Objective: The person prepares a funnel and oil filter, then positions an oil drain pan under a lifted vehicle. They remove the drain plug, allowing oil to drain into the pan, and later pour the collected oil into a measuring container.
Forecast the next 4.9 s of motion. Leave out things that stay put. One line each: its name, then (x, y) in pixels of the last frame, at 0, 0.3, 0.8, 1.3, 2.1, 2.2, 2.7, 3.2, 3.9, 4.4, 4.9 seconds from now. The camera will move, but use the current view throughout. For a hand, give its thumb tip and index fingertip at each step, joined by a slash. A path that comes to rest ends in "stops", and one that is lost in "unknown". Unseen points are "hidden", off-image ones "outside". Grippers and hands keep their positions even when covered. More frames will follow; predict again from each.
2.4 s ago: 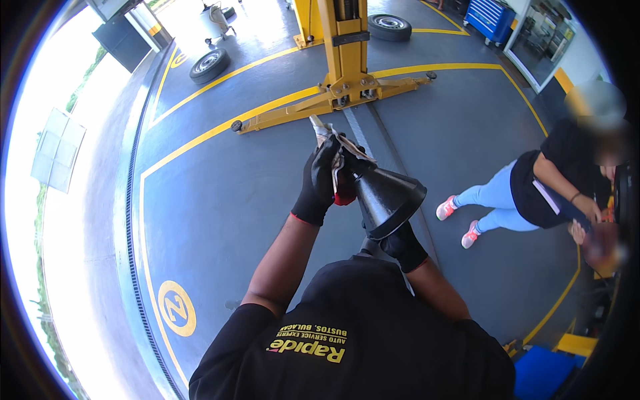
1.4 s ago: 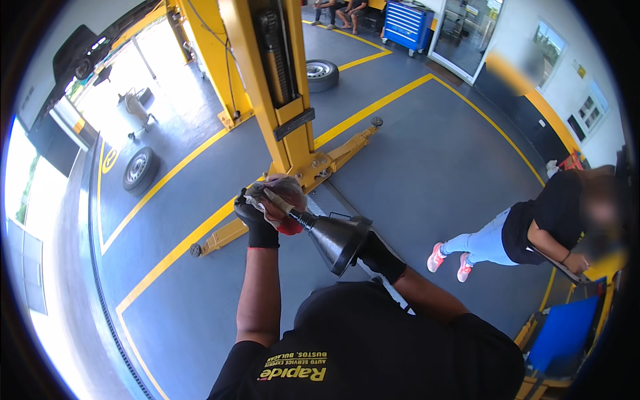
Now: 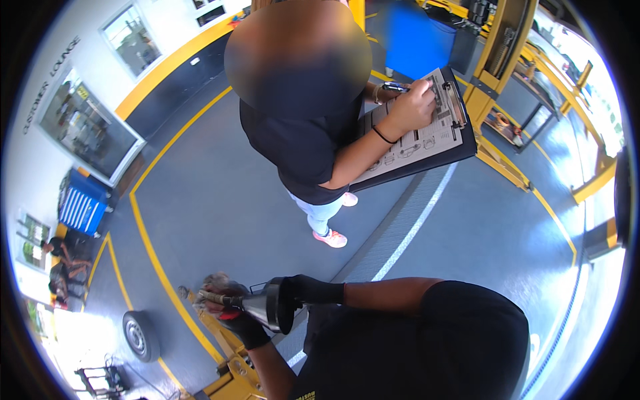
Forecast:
black funnel with translucent spout: (263, 305) (230, 267) (221, 237) (222, 243) (215, 240) (218, 240) (229, 218) (224, 254) (225, 226) (218, 225) (213, 213)
dirty grey and red rag: (220, 294) (193, 242) (184, 215) (179, 216) (172, 223) (175, 213) (163, 213) (155, 234) (163, 227) stops
left hand: (208, 305)/(214, 285) (182, 245)/(191, 233) (174, 209)/(180, 199) (168, 208)/(176, 200) (156, 213)/(164, 206) (161, 206)/(169, 198) (150, 222)/(158, 207) (151, 245)/(148, 232) (152, 236)/(158, 214) (159, 243)/(165, 214) (158, 235)/(167, 214)
right hand: (281, 295)/(269, 292) (254, 257)/(243, 248) (246, 229)/(237, 220) (245, 233)/(238, 225) (237, 225)/(225, 214) (239, 226)/(229, 216) (245, 218)/(232, 219) (239, 238)/(226, 228) (245, 214)/(229, 201) (240, 213)/(223, 199) (228, 214)/(220, 198)

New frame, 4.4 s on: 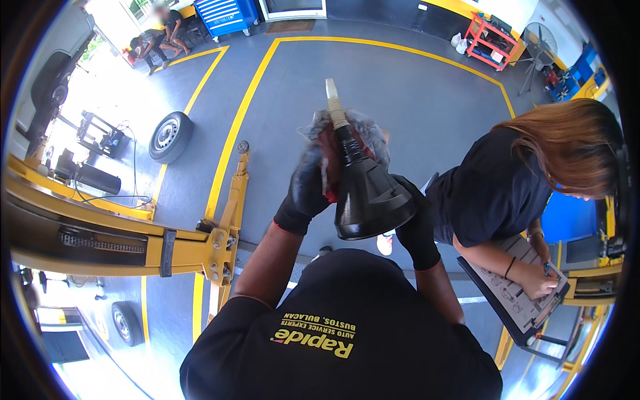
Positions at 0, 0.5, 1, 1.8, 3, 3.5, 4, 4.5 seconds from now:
black funnel with translucent spout: (366, 188) (372, 174) (355, 189) (358, 171) (351, 160) (335, 180) (310, 187) (254, 203)
dirty grey and red rag: (335, 145) (334, 145) (334, 154) (327, 145) (327, 130) (318, 158) (294, 180) (230, 184)
left hand: (312, 152)/(339, 133) (324, 151)/(340, 133) (325, 155)/(332, 135) (332, 143)/(345, 138) (338, 138)/(340, 125) (331, 167)/(330, 142) (280, 171)/(297, 160) (242, 187)/(245, 172)
right hand: (392, 202)/(394, 178) (384, 193)/(389, 171) (377, 195)/(381, 165) (373, 164)/(372, 141) (364, 152)/(365, 123) (344, 171)/(344, 139) (320, 171)/(319, 141) (257, 182)/(249, 160)

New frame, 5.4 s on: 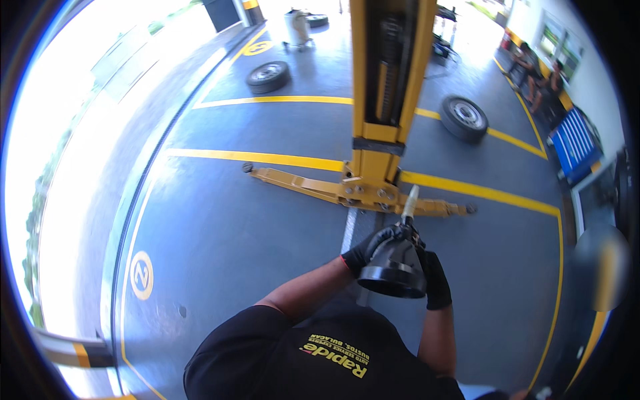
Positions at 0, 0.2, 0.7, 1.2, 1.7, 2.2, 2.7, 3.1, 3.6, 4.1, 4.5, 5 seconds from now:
black funnel with translucent spout: (397, 258) (362, 219) (294, 123) (218, 95) (209, 70) (241, 38) (253, 23) (258, 20) (271, 17) (270, 17) (270, 11) (266, 11)
dirty grey and red rag: (403, 232) (360, 189) (285, 108) (223, 87) (217, 70) (248, 41) (254, 21) (259, 16) (273, 15) (275, 16) (267, 8) (268, 11)
left hand: (399, 228)/(411, 231) (354, 185)/(368, 187) (261, 121)/(255, 119) (223, 98)/(203, 105) (214, 73)/(198, 72) (244, 42)/(232, 40) (255, 25)/(251, 22) (260, 21)/(259, 19) (272, 18)/(269, 15) (270, 18)/(272, 15) (268, 13)/(267, 9) (267, 13)/(264, 7)
right hand: (411, 253)/(405, 248) (381, 207)/(369, 204) (308, 109)/(295, 110) (229, 89)/(229, 89) (216, 70)/(221, 68) (246, 39)/(248, 39) (257, 21)/(257, 17) (259, 18)/(259, 14) (273, 16)/(274, 14) (272, 15)/(273, 16) (267, 8)/(267, 5) (266, 9)/(267, 10)

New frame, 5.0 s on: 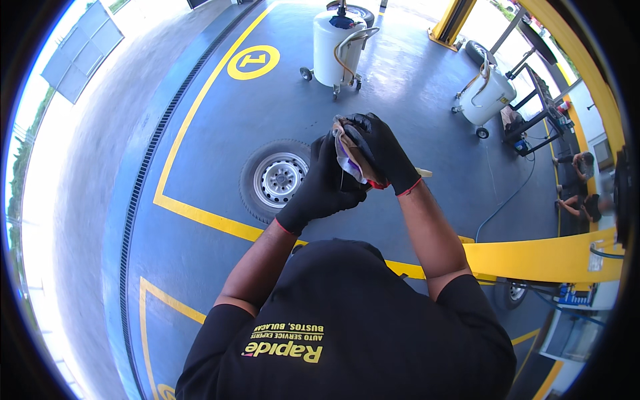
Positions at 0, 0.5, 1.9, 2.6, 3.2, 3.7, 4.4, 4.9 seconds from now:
black funnel with translucent spout: (355, 172) (347, 179) (499, 363) (548, 363) (576, 336) (581, 328) (593, 309) (593, 303)
dirty grey and red rag: (353, 155) (336, 174) (506, 365) (549, 367) (574, 339) (580, 332) (591, 313) (594, 306)
left hand: (358, 194)/(341, 130) (344, 198)/(317, 135) (496, 367)/(509, 356) (547, 364)/(550, 362) (579, 330)/(578, 333) (584, 324)/(582, 326) (592, 311)/(595, 304) (597, 292)/(596, 290)
right hand: (346, 131)/(345, 127) (352, 164)/(342, 144) (503, 368)/(504, 368) (548, 367)/(550, 368) (573, 338)/(574, 338) (581, 331)/(581, 330) (592, 312)/(592, 310) (594, 305)/(594, 303)

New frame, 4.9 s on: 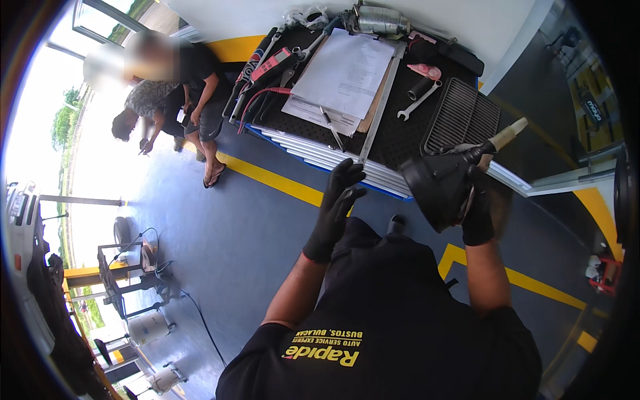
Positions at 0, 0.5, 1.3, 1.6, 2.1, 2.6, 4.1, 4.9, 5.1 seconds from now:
black funnel with translucent spout: (446, 182) (476, 160) (479, 174) (479, 169) (478, 168) (471, 155) (471, 156) (467, 153) (465, 151)
dirty grey and red rag: (467, 180) (496, 148) (502, 161) (502, 158) (499, 154) (490, 143) (493, 143) (489, 141) (487, 141)
left hand: (352, 189)/(350, 161) (294, 105)/(286, 89) (295, 106)/(287, 90) (301, 100)/(271, 73) (298, 101)/(282, 76) (295, 101)/(283, 77) (299, 101)/(290, 81) (295, 105)/(293, 93) (296, 106)/(295, 95)
right hand: (471, 172)/(457, 153) (502, 151)/(493, 134) (501, 156)/(495, 142) (508, 158)/(500, 142) (507, 160)/(498, 142) (501, 146)/(492, 126) (502, 143)/(487, 128) (496, 136)/(483, 127) (495, 140)/(481, 125)

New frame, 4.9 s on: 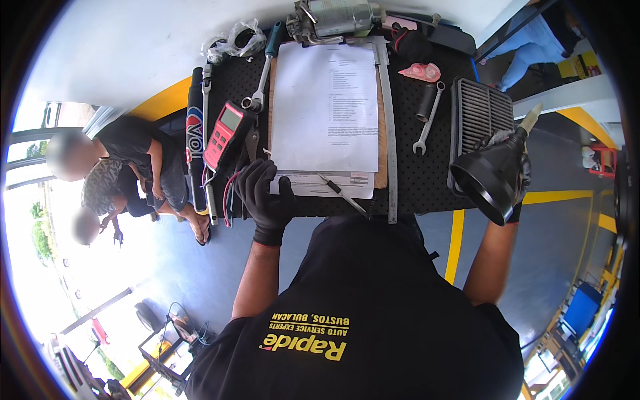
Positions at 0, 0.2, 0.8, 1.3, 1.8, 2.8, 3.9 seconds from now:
black funnel with translucent spout: (496, 173) (494, 172) (498, 171) (501, 163) (509, 186) (501, 182) (503, 185)
dirty grey and red rag: (516, 156) (515, 158) (518, 152) (522, 180) (546, 204) (558, 199) (569, 207)
left hand: (281, 177)/(273, 167) (282, 178)/(278, 168) (454, 240)/(450, 150) (488, 219)/(456, 106) (479, 240)/(489, 127) (471, 236)/(481, 125) (470, 237)/(483, 129)
right hand: (523, 149)/(508, 139) (523, 157)/(505, 137) (511, 153)/(505, 137) (535, 168)/(522, 145) (575, 199)/(560, 181) (581, 200)/(575, 184) (576, 208)/(599, 204)

